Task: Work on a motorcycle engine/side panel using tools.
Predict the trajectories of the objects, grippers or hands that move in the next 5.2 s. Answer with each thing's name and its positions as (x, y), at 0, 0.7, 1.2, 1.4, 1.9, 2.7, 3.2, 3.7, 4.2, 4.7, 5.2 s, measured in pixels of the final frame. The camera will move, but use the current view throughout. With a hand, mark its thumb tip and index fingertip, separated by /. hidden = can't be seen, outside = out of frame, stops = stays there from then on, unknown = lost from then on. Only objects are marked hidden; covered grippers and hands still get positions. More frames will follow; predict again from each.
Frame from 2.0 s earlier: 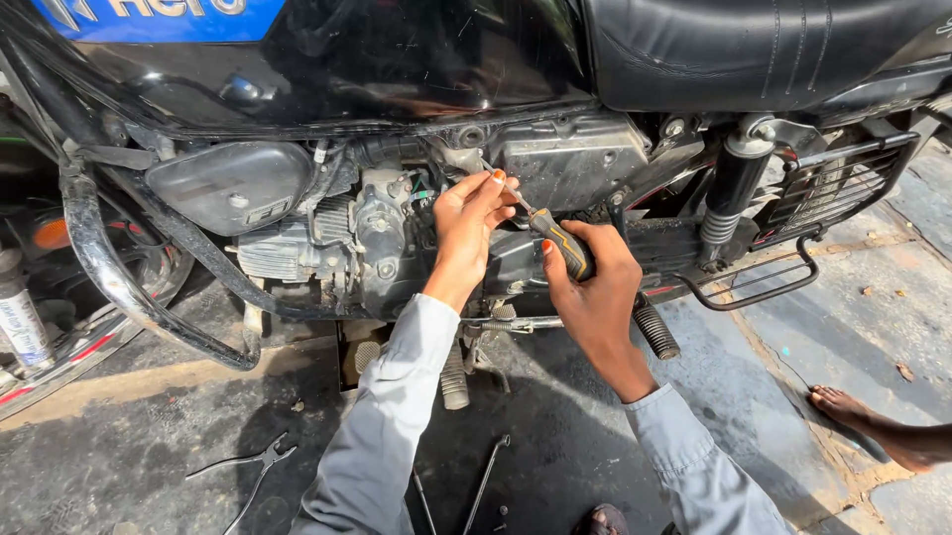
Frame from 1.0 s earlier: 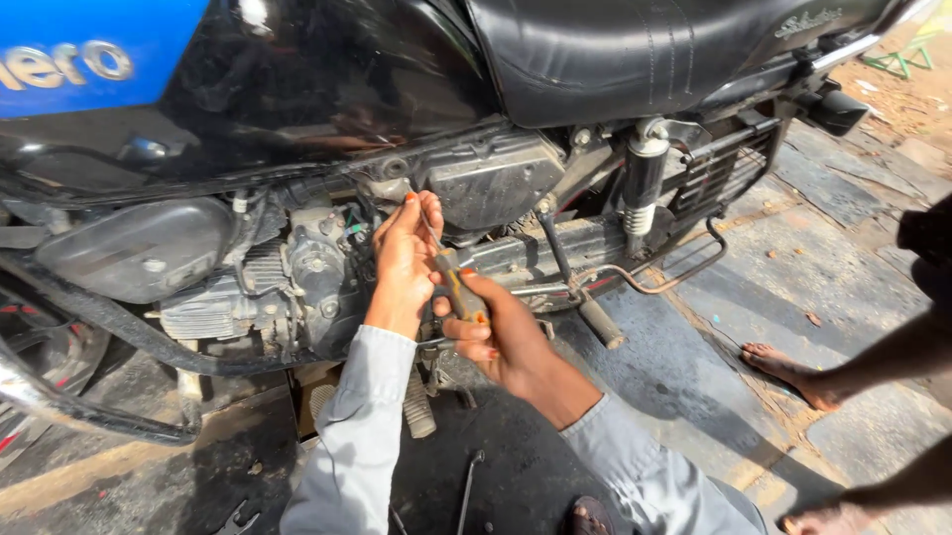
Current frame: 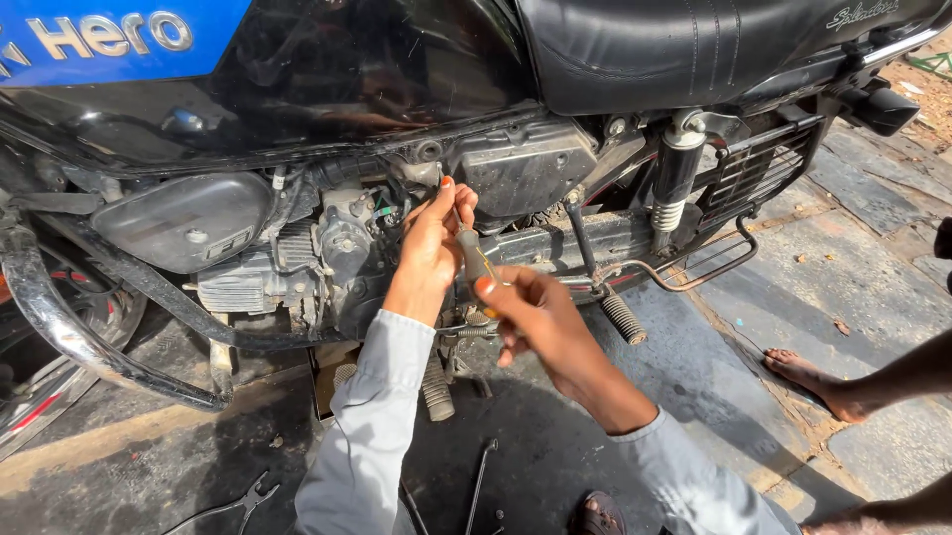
left hand: (451, 185)/(459, 185) (437, 196)/(449, 199) (443, 195)/(451, 194) (436, 193)/(451, 192) (439, 189)/(451, 194) (437, 190)/(445, 190) (430, 193)/(445, 192) (436, 194)/(446, 193) (430, 194)/(439, 191) (431, 193)/(448, 191) (425, 192)/(441, 193)
right hand: (483, 294)/(482, 283) (461, 315)/(466, 296) (468, 303)/(489, 273) (491, 284)/(463, 300) (465, 310)/(486, 275) (476, 301)/(487, 286) (502, 280)/(474, 302) (476, 311)/(495, 284) (493, 292)/(480, 319) (477, 309)/(491, 299) (493, 287)/(476, 302)

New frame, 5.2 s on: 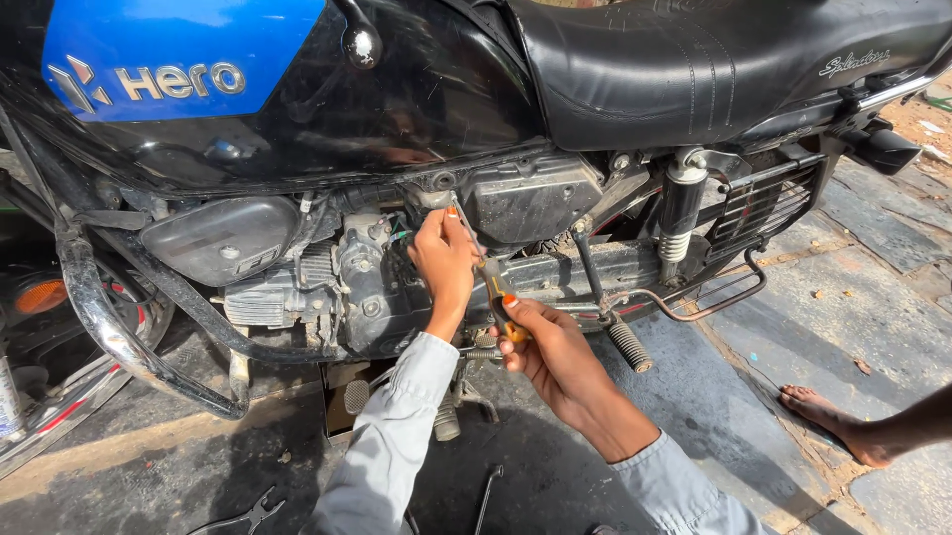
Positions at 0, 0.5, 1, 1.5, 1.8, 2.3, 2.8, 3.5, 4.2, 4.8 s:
screwdriver with grey and yellow handle: (492, 281) (493, 256) (484, 250) (479, 255) (485, 252) (472, 253) (489, 256) (490, 257) (492, 254) (490, 247)
left hand: (452, 213)/(466, 215) (448, 207)/(449, 192) (447, 199)/(451, 188) stops
right hand: (513, 304)/(496, 317) (490, 287)/(511, 270) (482, 284)/(492, 254) (479, 288)/(493, 263) (482, 279)/(501, 266) (465, 286)/(483, 266) (482, 283)/(509, 272) (487, 275)/(503, 257) (494, 264)/(509, 236) (491, 253)/(493, 268)

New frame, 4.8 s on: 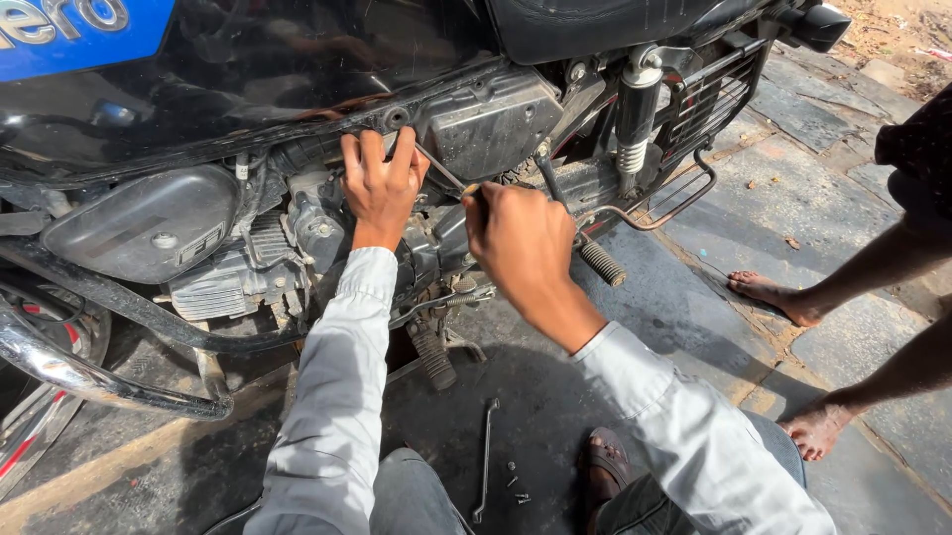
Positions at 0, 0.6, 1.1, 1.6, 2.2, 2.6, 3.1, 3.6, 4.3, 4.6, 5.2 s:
screwdriver with grey and yellow handle: (467, 193) (469, 197) (583, 257) (553, 290) (561, 287) (543, 225) (513, 221) (506, 221) (496, 224) (495, 224) (499, 205)
left hand: (400, 142)/(407, 134) (401, 140)/(404, 134) (416, 147)/(411, 140) (430, 151)/(431, 146) (435, 145)/(433, 149) (435, 148)/(436, 139) (429, 147)/(428, 148) (433, 146)/(429, 146) stops
right hand: (470, 199)/(474, 216) (472, 198)/(487, 198) (570, 260)/(584, 252) (555, 298)/(565, 294) (564, 297)/(566, 283) (551, 243)/(550, 214) (516, 237)/(522, 210) (509, 237)/(514, 213) (505, 233)/(498, 225) (507, 234)/(497, 225) (509, 214)/(507, 213)

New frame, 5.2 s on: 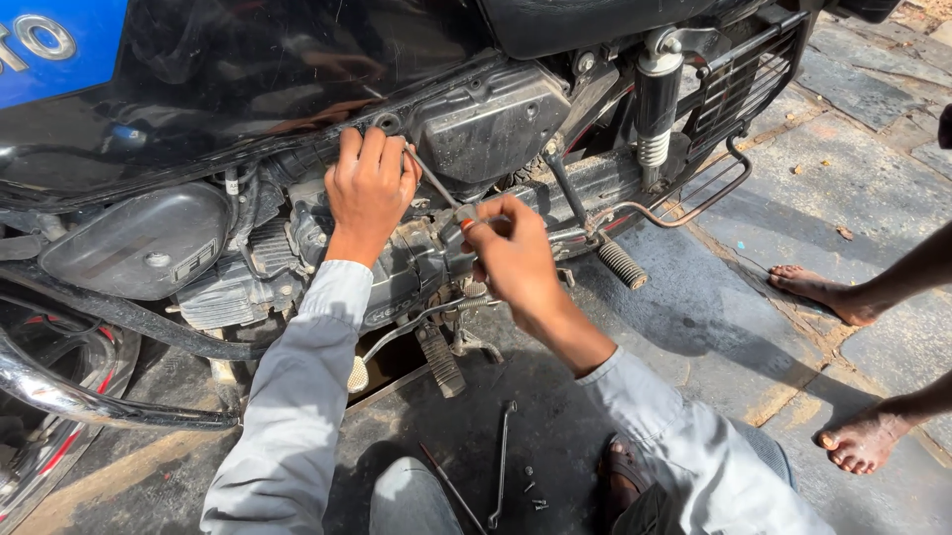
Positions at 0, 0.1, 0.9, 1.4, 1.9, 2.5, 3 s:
right hand: (474, 223)/(473, 222) (468, 222)/(478, 207) (459, 215)/(468, 191) (468, 209)/(471, 197) (460, 204)/(452, 218) (460, 195)/(475, 208) (457, 203)/(473, 239)

